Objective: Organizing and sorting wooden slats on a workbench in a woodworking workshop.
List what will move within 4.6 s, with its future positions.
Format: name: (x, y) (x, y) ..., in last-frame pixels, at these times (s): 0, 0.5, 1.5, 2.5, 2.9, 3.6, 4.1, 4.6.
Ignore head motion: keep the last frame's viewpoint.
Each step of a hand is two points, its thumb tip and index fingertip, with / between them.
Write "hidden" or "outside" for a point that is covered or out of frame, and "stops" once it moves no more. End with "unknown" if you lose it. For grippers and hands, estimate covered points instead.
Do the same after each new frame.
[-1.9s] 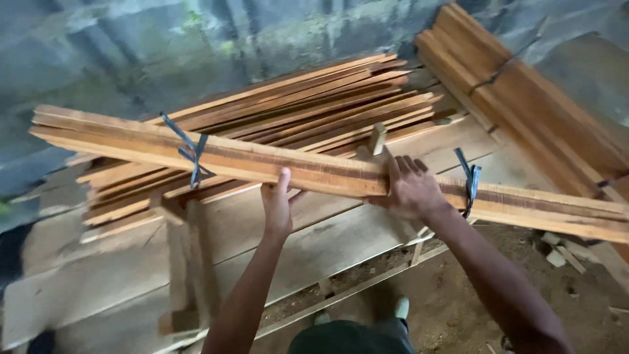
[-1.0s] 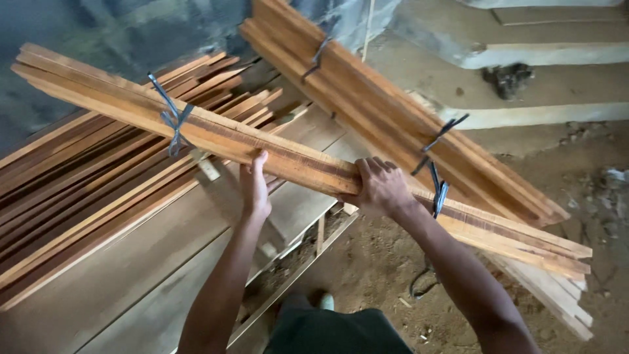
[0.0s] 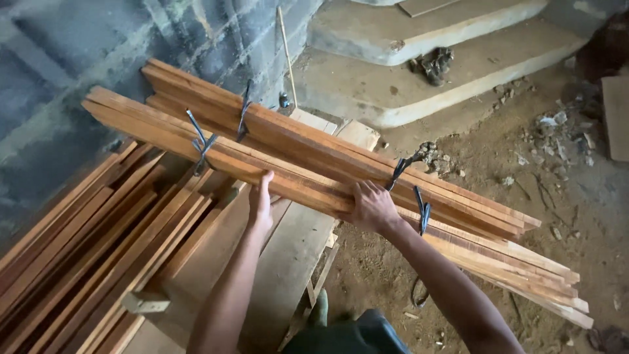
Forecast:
tied bundle of wooden slats: (310, 187) (314, 179) (310, 170) (308, 169) (303, 171) (307, 170) (323, 179) (323, 179)
left hand: (271, 170)/(262, 172) (291, 167)/(268, 176) (283, 165)/(273, 169) (315, 180)/(272, 172) (325, 195)/(289, 181) (337, 196)/(307, 187) (317, 203)/(302, 186) (275, 204)/(257, 179)
right hand: (334, 219)/(351, 191) (335, 207)/(350, 185) (340, 197)/(347, 176) (344, 172)/(362, 173) (324, 191)/(342, 157) (347, 211)/(334, 170) (337, 200)/(336, 171) (306, 203)/(306, 165)

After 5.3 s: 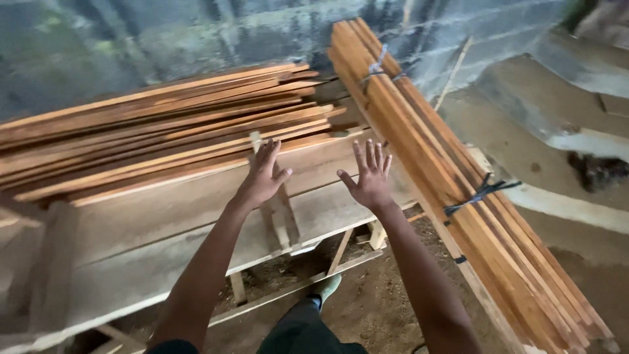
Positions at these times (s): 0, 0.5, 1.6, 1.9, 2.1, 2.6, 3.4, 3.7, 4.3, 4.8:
left hand: (291, 170)/(280, 140) (232, 204)/(213, 178) (34, 216)/(27, 188) (85, 204)/(83, 186) (100, 202)/(104, 188) (114, 208)/(110, 198) (98, 201)/(101, 194) (94, 186)/(94, 177) (112, 180)/(106, 167) (116, 190)/(110, 184)
right hand: (336, 174)/(355, 142) (285, 179)/(294, 144) (132, 189)/(153, 168) (161, 203)/(169, 183) (162, 185)/(175, 179) (176, 163)/(186, 161) (159, 169)/(167, 167) (161, 164)/(166, 157) (173, 153)/(178, 135) (176, 161)/(177, 146)

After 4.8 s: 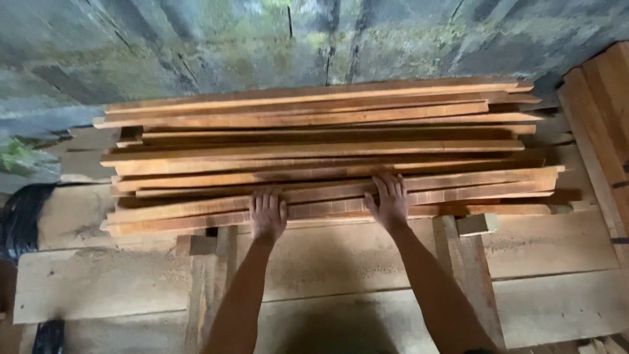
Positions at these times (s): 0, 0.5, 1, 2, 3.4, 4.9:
long orange wooden slat: (334, 191) (334, 193) (335, 190) (341, 185) (342, 256) (338, 247)
left hand: (285, 203)/(278, 192) (287, 204)/(277, 189) (261, 202)/(252, 185) (251, 188)/(242, 182) (275, 273)/(262, 259) (289, 248)/(273, 249)
right hand: (364, 193)/(372, 175) (370, 198)/(375, 177) (402, 189)/(406, 179) (411, 177)/(418, 178) (405, 264)/(417, 246) (386, 250)/(403, 245)

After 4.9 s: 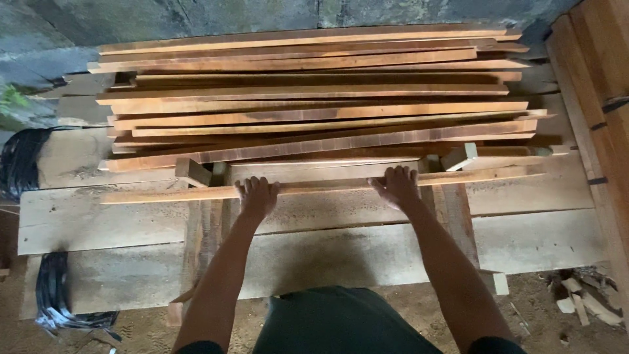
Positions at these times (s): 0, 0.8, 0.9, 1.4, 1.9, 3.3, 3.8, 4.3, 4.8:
left hand: (278, 184)/(264, 187) (321, 184)/(314, 178) (305, 185)/(297, 175) (263, 189)/(259, 184) (267, 180)/(255, 178) (251, 179)/(248, 177) (240, 139)/(236, 136) (232, 94)/(230, 84) (227, 104)/(224, 88)
right hand: (371, 183)/(388, 181) (341, 186)/(350, 175) (362, 185)/(378, 174) (399, 172)/(410, 172) (398, 167)/(407, 173) (393, 168)/(400, 176) (389, 132)/(388, 126) (386, 98)/(389, 79) (384, 98)/(387, 81)

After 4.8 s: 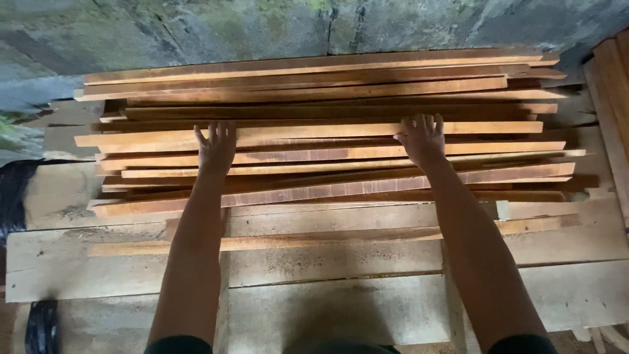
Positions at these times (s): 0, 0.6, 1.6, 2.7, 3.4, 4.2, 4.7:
long orange wooden slat: (316, 131) (331, 147) (335, 207) (331, 226) (327, 231) (328, 236) (333, 231)
left hand: (231, 138)/(228, 123) (228, 154)/(217, 142) (226, 212)/(211, 201) (253, 236)/(241, 220) (247, 235)/(234, 228) (260, 246)/(243, 227) (303, 239)/(296, 225)
right hand: (401, 136)/(405, 120) (433, 144)/(445, 136) (440, 200)/(455, 197) (412, 230)/(414, 211) (416, 225)/(421, 212) (394, 244)/(409, 227) (355, 243)/(366, 227)

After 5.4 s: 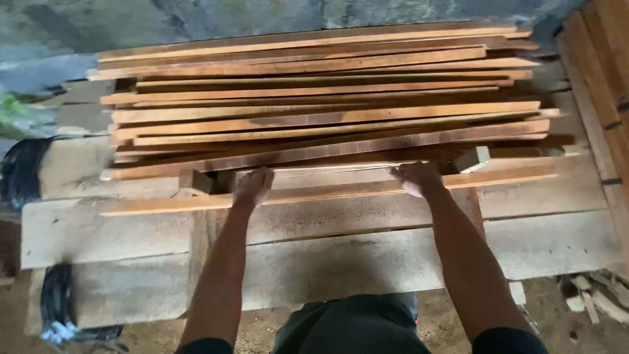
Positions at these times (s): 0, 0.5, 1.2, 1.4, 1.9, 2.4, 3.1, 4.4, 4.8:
brown wooden slat with saw marks: (329, 150) (329, 150) (329, 150) (329, 150) (324, 152) (324, 157) (329, 156) (335, 158) (324, 212)
left hand: (274, 174)/(270, 180) (269, 180)/(265, 182) (264, 177)/(262, 182) (259, 168)/(256, 175) (267, 171)/(255, 152) (261, 165)/(254, 159) (262, 170)/(255, 158) (263, 168)/(259, 150) (272, 218)/(257, 202)
right hand: (389, 173)/(404, 186) (391, 160)/(401, 174) (391, 163)/(408, 168) (394, 160)/(400, 159) (386, 156)/(393, 131) (394, 154)/(401, 141) (400, 154)/(403, 140) (412, 148)/(416, 140) (389, 209)/(408, 195)

